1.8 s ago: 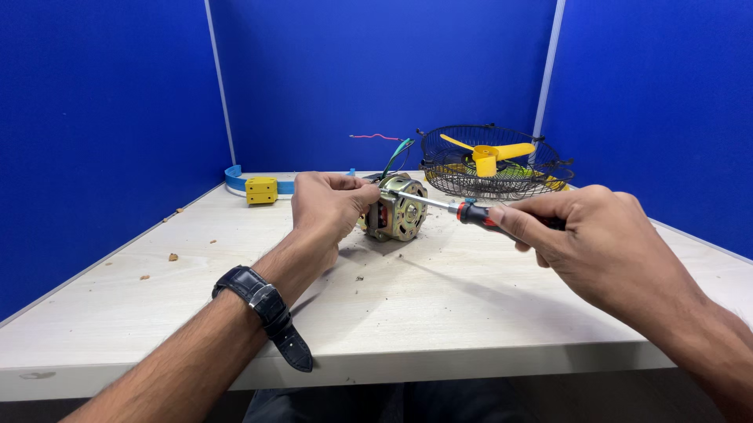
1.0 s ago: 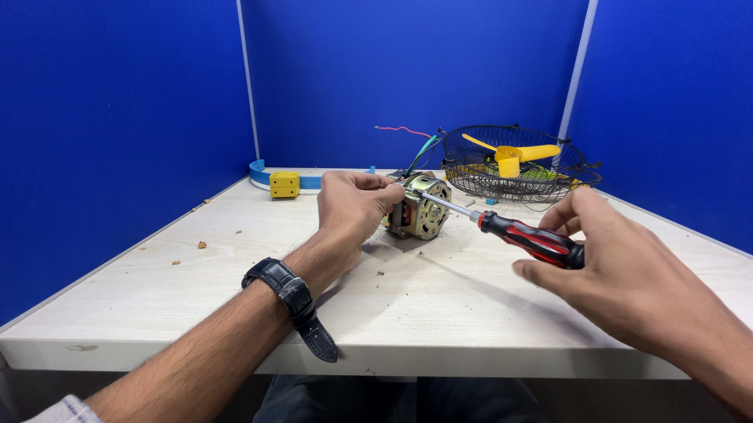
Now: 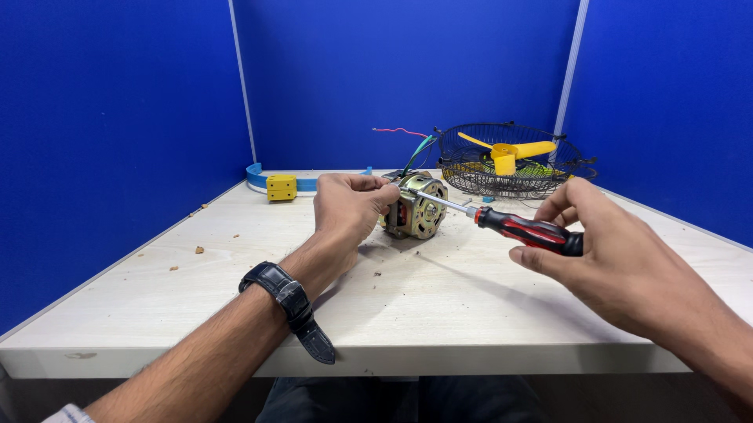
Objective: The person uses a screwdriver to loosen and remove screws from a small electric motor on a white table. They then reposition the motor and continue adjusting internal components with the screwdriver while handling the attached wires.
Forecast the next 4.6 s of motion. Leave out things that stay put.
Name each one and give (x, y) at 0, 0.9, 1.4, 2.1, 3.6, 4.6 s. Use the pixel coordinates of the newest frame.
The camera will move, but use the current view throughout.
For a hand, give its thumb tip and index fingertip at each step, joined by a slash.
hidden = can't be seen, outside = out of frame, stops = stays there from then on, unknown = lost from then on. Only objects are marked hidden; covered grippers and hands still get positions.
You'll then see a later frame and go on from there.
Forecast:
red and black screwdriver: (491, 219) (490, 216) (489, 218) (489, 217) (480, 193) (481, 194)
right hand: (522, 259)/(563, 242) (517, 254)/(560, 232) (523, 255)/(557, 237) (510, 243)/(535, 243) (493, 208)/(508, 198) (494, 214)/(515, 192)

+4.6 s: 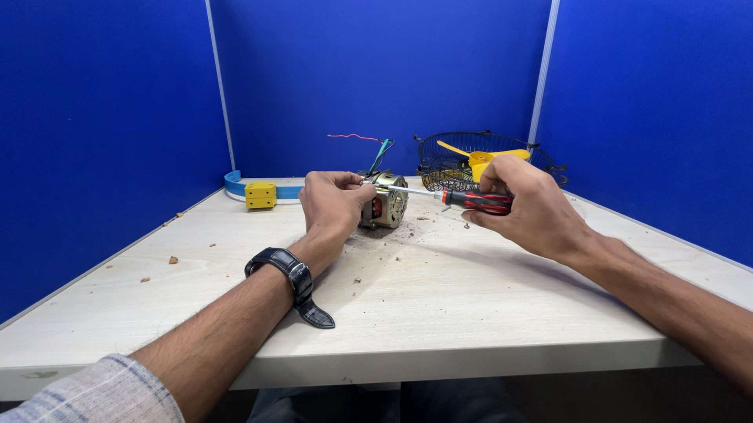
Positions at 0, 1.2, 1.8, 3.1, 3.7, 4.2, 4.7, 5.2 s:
right hand: (466, 216)/(484, 195) (470, 221)/(478, 200) (477, 218)/(484, 218) (467, 224)/(480, 200) (470, 215)/(483, 194) (462, 222)/(485, 189) stops

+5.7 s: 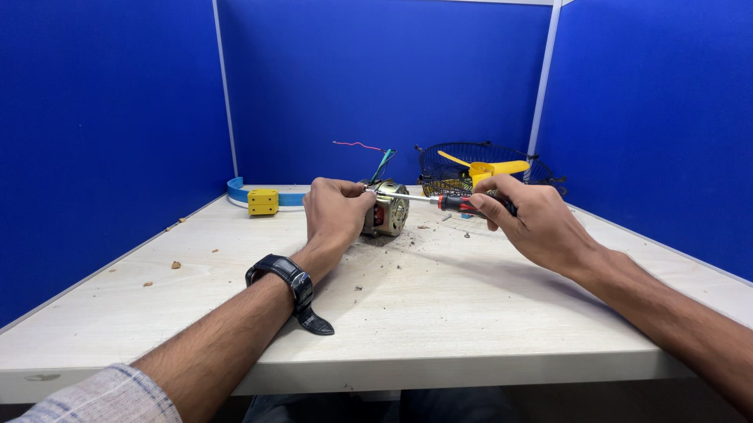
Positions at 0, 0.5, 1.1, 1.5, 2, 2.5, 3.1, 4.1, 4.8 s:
right hand: (477, 207)/(480, 206) (474, 217)/(486, 218) (466, 221)/(484, 203) (471, 207)/(470, 201) (474, 212)/(480, 192) (476, 217)/(481, 213) (478, 201)/(475, 200) (473, 210)/(487, 208) (472, 217)/(484, 213)

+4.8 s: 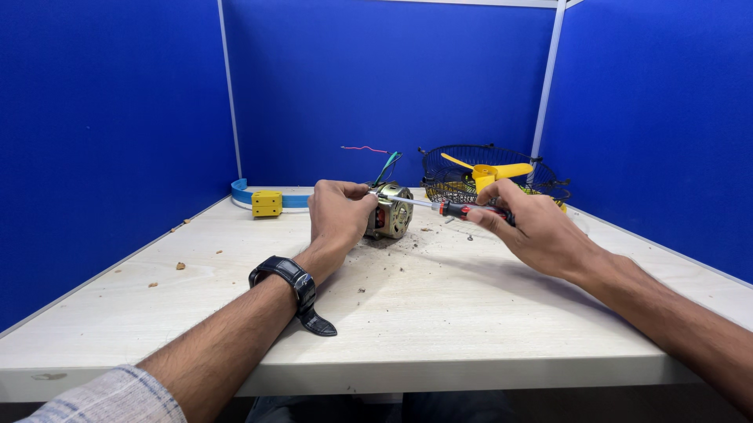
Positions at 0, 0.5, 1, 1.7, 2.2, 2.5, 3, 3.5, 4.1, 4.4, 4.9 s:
right hand: (475, 220)/(488, 216) (476, 218)/(478, 202) (477, 224)/(490, 200) (473, 221)/(488, 205) (474, 227)/(487, 207) (480, 213)/(490, 227) (476, 222)/(491, 203) (479, 222)/(493, 206) (475, 228)/(486, 213) (460, 235)/(477, 197) (471, 216)/(480, 217)

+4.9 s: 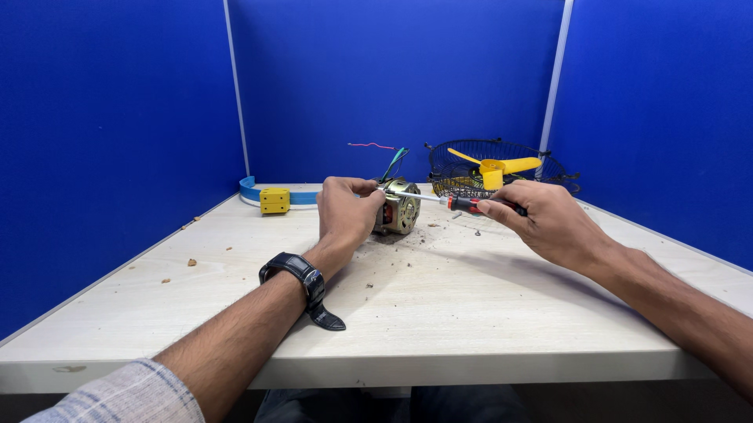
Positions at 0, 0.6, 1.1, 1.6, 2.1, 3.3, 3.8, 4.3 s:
right hand: (482, 211)/(491, 213) (480, 212)/(496, 213) (483, 210)/(495, 206) (484, 216)/(503, 227) (476, 230)/(495, 210) (489, 217)/(505, 232) (482, 216)/(497, 222) (483, 219)/(503, 230)

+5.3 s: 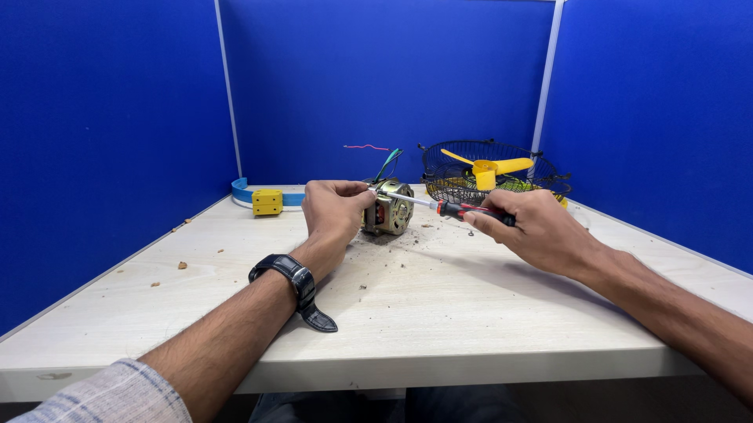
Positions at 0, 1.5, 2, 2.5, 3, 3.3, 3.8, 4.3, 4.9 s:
right hand: (473, 225)/(487, 231) (477, 222)/(494, 202) (476, 221)/(488, 200) (479, 199)/(482, 203) (472, 227)/(486, 203) (472, 219)/(484, 217) (477, 215)/(489, 203) (477, 219)/(491, 205) (471, 228)/(483, 208)

